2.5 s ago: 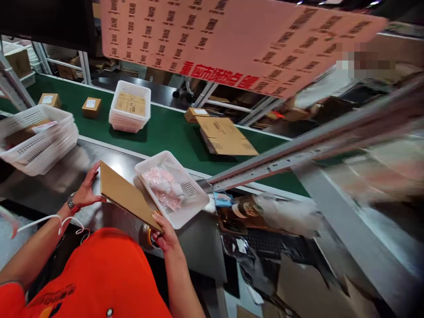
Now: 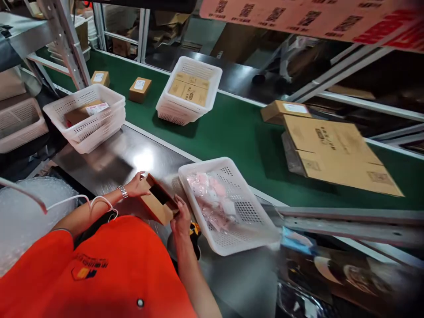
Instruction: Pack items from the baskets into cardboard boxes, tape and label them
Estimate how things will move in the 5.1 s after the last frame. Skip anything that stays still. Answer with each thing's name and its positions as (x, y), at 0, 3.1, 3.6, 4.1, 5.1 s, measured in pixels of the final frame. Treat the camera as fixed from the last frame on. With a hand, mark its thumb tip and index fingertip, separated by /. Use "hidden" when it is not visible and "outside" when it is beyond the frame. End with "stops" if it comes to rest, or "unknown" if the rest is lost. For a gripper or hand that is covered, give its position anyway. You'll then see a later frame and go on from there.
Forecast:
small cardboard box: (158, 200) (143, 210) (148, 209) (155, 209) (156, 195)
yellow tape dispenser: (194, 233) (162, 216) (161, 214) (189, 255) (184, 220)
left hand: (150, 195)/(146, 174) (135, 181)/(134, 187) (147, 186)/(143, 194) (146, 188)/(142, 194) (133, 176)/(134, 172)
right hand: (178, 202)/(175, 197) (159, 224)/(164, 214) (158, 223)/(160, 213) (191, 269)/(185, 253) (171, 214)/(174, 199)

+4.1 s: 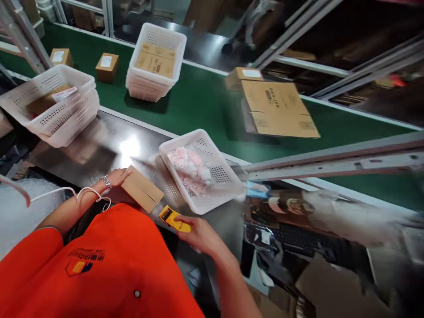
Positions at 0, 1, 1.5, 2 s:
small cardboard box: (141, 188) (140, 175) (139, 176) (143, 182)
yellow tape dispenser: (175, 221) (169, 193) stops
clear bag of pink items: (190, 170) (190, 170) (187, 168) (184, 163)
left hand: (131, 171)/(129, 178) (115, 162)/(117, 158) (121, 166)/(121, 168) (125, 170)/(126, 171)
right hand: (178, 231)/(172, 220) (157, 190)/(158, 176) (191, 176)/(211, 171) (184, 176)/(192, 173)

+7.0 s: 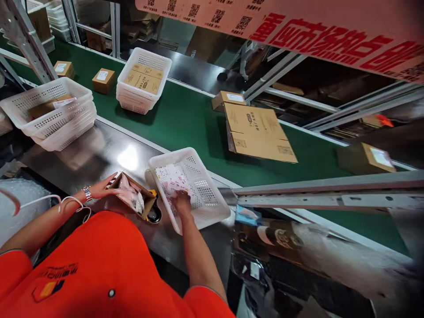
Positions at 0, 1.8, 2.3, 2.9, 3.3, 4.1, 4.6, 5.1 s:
flat red patterned packet: (174, 182) (175, 183) (188, 188) (213, 196) (137, 190) (136, 184) (136, 188) (136, 188)
left hand: (118, 192)/(119, 172) (119, 190)/(123, 176) (119, 190)/(122, 175) (119, 190)/(123, 171) (119, 191)/(126, 187) (121, 190)/(127, 191) (118, 193)/(127, 185) (115, 191)/(122, 176)
right hand: (172, 199)/(175, 192) (174, 189)/(186, 185) unknown

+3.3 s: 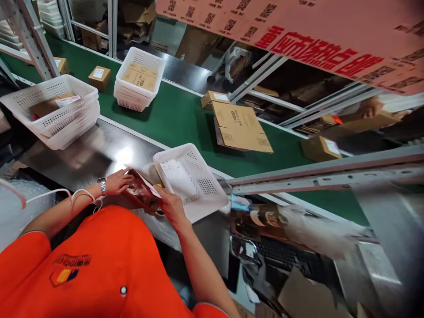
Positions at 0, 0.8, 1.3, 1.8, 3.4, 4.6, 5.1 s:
yellow tape dispenser: (159, 210) (159, 210) (159, 210) (159, 210) (159, 210) (159, 210) (161, 201)
left hand: (129, 187)/(135, 183) (130, 187)/(136, 187) (128, 189)/(136, 181) (125, 187)/(130, 173) (130, 186)/(128, 174) (130, 188)/(130, 176) unknown
right hand: (159, 196)/(151, 189) (148, 187)/(144, 189) (171, 168)/(175, 165) (169, 186)/(171, 179) (156, 189)/(157, 188) (137, 207)/(140, 189) (158, 209)/(164, 200)

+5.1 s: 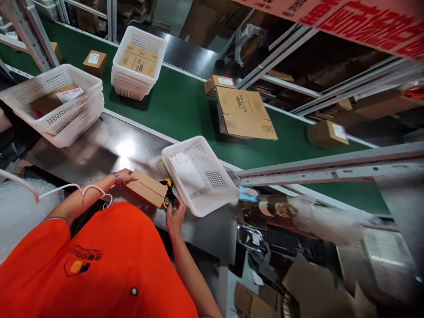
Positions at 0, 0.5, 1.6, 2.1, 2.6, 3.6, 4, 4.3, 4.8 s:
small cardboard box: (146, 189) (146, 192) (141, 193) (138, 193) (138, 193) (144, 188) (133, 176) (124, 165) (129, 168)
yellow tape dispenser: (170, 195) hidden (153, 191) (154, 194) (154, 197) (175, 199) (175, 205) stops

